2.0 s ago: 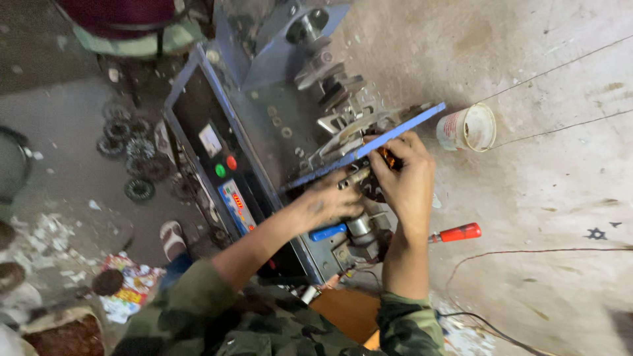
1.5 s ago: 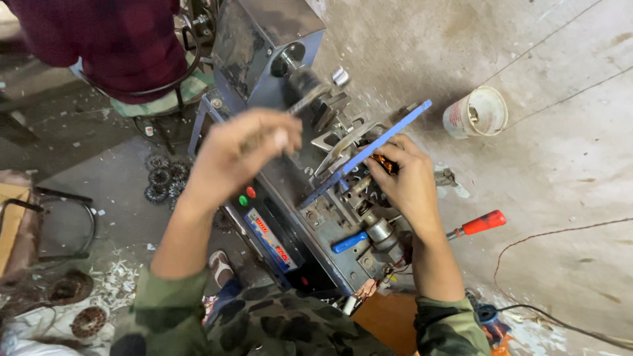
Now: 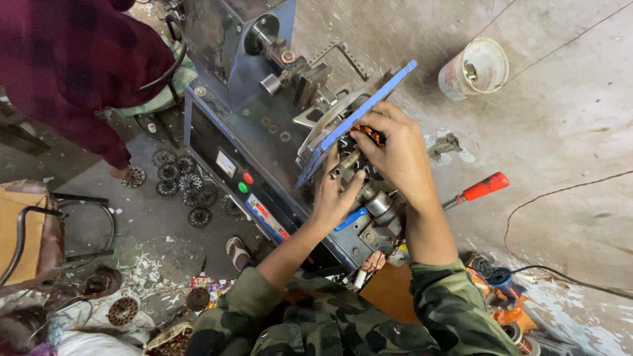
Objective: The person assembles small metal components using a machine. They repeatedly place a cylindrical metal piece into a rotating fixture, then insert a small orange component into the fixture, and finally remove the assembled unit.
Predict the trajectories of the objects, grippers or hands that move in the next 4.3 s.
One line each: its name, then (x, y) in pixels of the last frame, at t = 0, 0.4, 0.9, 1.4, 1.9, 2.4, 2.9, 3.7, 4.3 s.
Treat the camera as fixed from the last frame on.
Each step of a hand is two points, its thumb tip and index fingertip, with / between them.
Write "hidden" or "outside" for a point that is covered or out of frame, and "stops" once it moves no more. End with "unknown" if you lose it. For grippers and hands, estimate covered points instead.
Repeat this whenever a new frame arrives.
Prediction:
round slotted stator with copper windings: (364, 141) (361, 143) (371, 158) (370, 160) (381, 164) (385, 153) (385, 148) (382, 144) (379, 154)
left hand: (362, 173)/(338, 138) (362, 165)/(343, 138) (364, 178)/(359, 149) (363, 182)/(357, 147) (371, 166)/(383, 138) (352, 144)/(372, 129) (351, 148)/(371, 125) (350, 146)/(365, 125) (263, 215)/(238, 196)
right hand: (355, 135)/(356, 118) (358, 135)/(358, 115) (370, 159)/(385, 126) (370, 154)/(370, 144) (387, 163)/(389, 152) (373, 145)/(374, 135) (371, 136)/(371, 129) (372, 127)/(374, 120) (377, 136)/(375, 126)

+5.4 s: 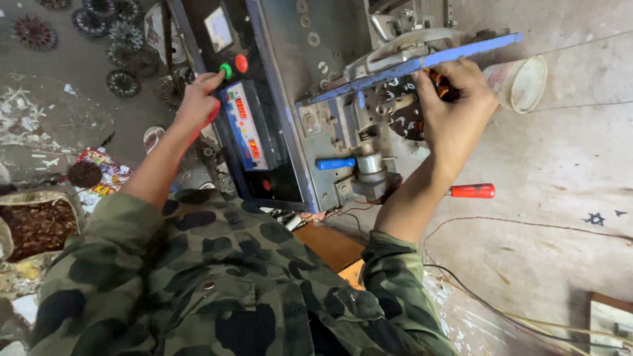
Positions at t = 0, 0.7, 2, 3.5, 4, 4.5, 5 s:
round slotted stator with copper windings: (417, 104) (423, 103) (427, 101) (426, 111) (428, 109) (431, 116) (430, 117)
left hand: (213, 108)/(224, 75) (212, 126)/(222, 102) (402, 87)/(406, 74) (378, 80)/(389, 70) (379, 92)/(389, 88) (382, 106)/(389, 104) (384, 103)/(389, 100)
right hand: (421, 80)/(437, 70) (422, 78)/(441, 64) (434, 74)/(449, 57) (430, 78)/(445, 54) (427, 77)/(441, 54) (431, 74)/(438, 49) (430, 85)/(440, 61)

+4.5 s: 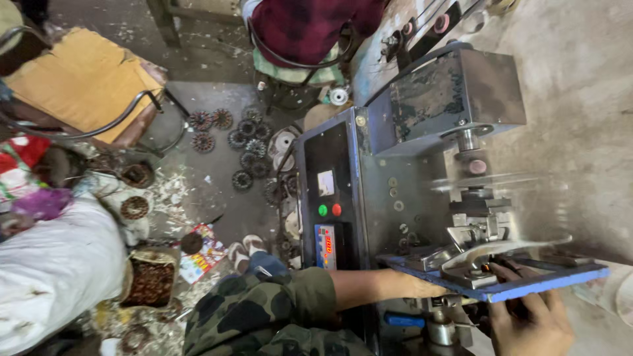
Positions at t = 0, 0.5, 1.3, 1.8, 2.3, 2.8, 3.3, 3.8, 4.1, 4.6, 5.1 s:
round slotted stator with copper windings: (504, 307) (503, 307) (493, 295) (493, 293) (500, 300) (499, 304) (497, 304) (495, 303) (493, 302) (502, 295) (505, 296)
left hand: (454, 266)/(461, 267) (456, 263)/(462, 263) (450, 248)/(468, 246) (440, 245)/(457, 245) (448, 254)/(468, 258) (459, 275)/(479, 275) (455, 273)/(470, 278) (444, 265)/(462, 261) (446, 262)/(453, 262) (452, 286)/(464, 268) (454, 273)/(465, 259)
right hand: (498, 286)/(504, 269) (497, 294)/(507, 278) (496, 285)/(514, 279) (498, 285)/(509, 270) (499, 287)/(510, 272) (498, 288)/(508, 273) (502, 289)/(511, 274) (500, 292)/(513, 277) (499, 291)/(516, 279) (503, 288)/(514, 271) (505, 280)/(520, 266)

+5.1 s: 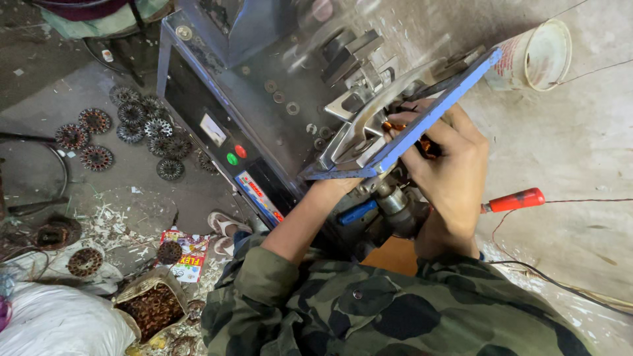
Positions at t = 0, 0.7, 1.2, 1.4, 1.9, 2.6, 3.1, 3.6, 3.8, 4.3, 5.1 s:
round slotted stator with copper windings: (417, 143) (416, 149) (413, 145) (414, 147) (415, 149) (417, 151) (374, 205) (393, 180) (399, 171) (412, 153) (415, 155)
left hand: (374, 145)/(380, 123) (382, 156)/(392, 143) (372, 152)/(386, 147) (365, 139)/(380, 135) (374, 153)/(382, 134) (351, 143)/(373, 131) (225, 289)/(181, 245) (202, 264)/(182, 238) (227, 185)/(216, 171) (232, 74)/(233, 59) (253, 25)/(246, 11)
right hand: (395, 136)/(399, 113) (390, 147)/(389, 126) (386, 152)/(386, 130) (387, 151)/(386, 128) (388, 152)/(386, 124) (392, 149)/(391, 124) (324, 201)/(318, 168) (325, 204)/(330, 174) (372, 171)/(376, 148) (402, 148)/(401, 128) (397, 147)/(397, 126)

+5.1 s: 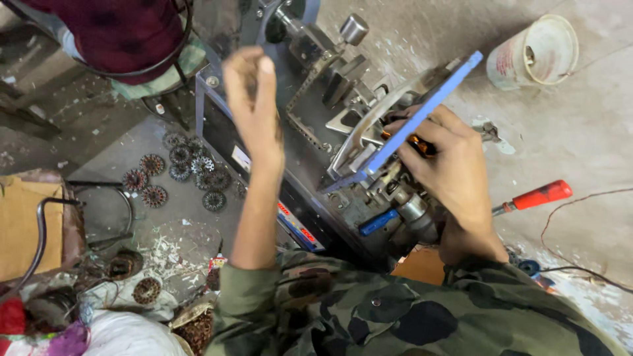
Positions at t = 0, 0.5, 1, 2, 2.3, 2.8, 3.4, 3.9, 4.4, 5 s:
round slotted stator with copper windings: (415, 146) (412, 145) (410, 142) (407, 165) (399, 164) (417, 156) (409, 153) (434, 138) (431, 142) (435, 136)
perforated L-shaped metal winding arm: (294, 104) (286, 86) (281, 89) (281, 89) (281, 89) (281, 89) (281, 89) hidden hidden hidden
left hand: (261, 58)/(257, 49) (312, 108)/(276, 41) (379, 198)/(359, 166) (402, 180)/(389, 153) (402, 183)/(370, 146) (373, 149)/(384, 130) (388, 126)/(398, 122) (396, 126)/(407, 110) (388, 146)/(415, 111) (398, 136)/(422, 112)
right hand: (398, 141)/(395, 122) (396, 139)/(392, 119) (396, 136)/(392, 115) (408, 163)/(442, 142) (404, 160)/(413, 138) (415, 150)/(420, 136) (391, 175)/(378, 163) (414, 136)/(417, 121) (419, 131)/(424, 119) (411, 130)/(416, 120)

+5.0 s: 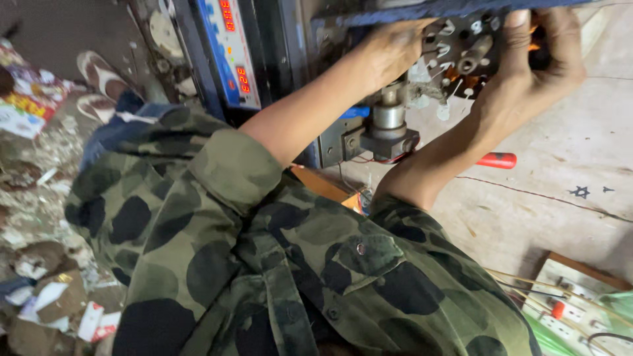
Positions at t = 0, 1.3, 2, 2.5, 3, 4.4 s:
round slotted stator with copper windings: (480, 47) (491, 31) (453, 42) (448, 58) (452, 57) (451, 48)
left hand: (420, 26)/(448, 17) outside (373, 61)/(381, 63) (383, 18)/(393, 22) (390, 18)/(400, 17) (379, 55)/(395, 37)
right hand: (517, 9)/outside (495, 2)/outside (490, 10)/outside (476, 40)/(499, 12) (478, 38)/outside (477, 34)/(503, 9)

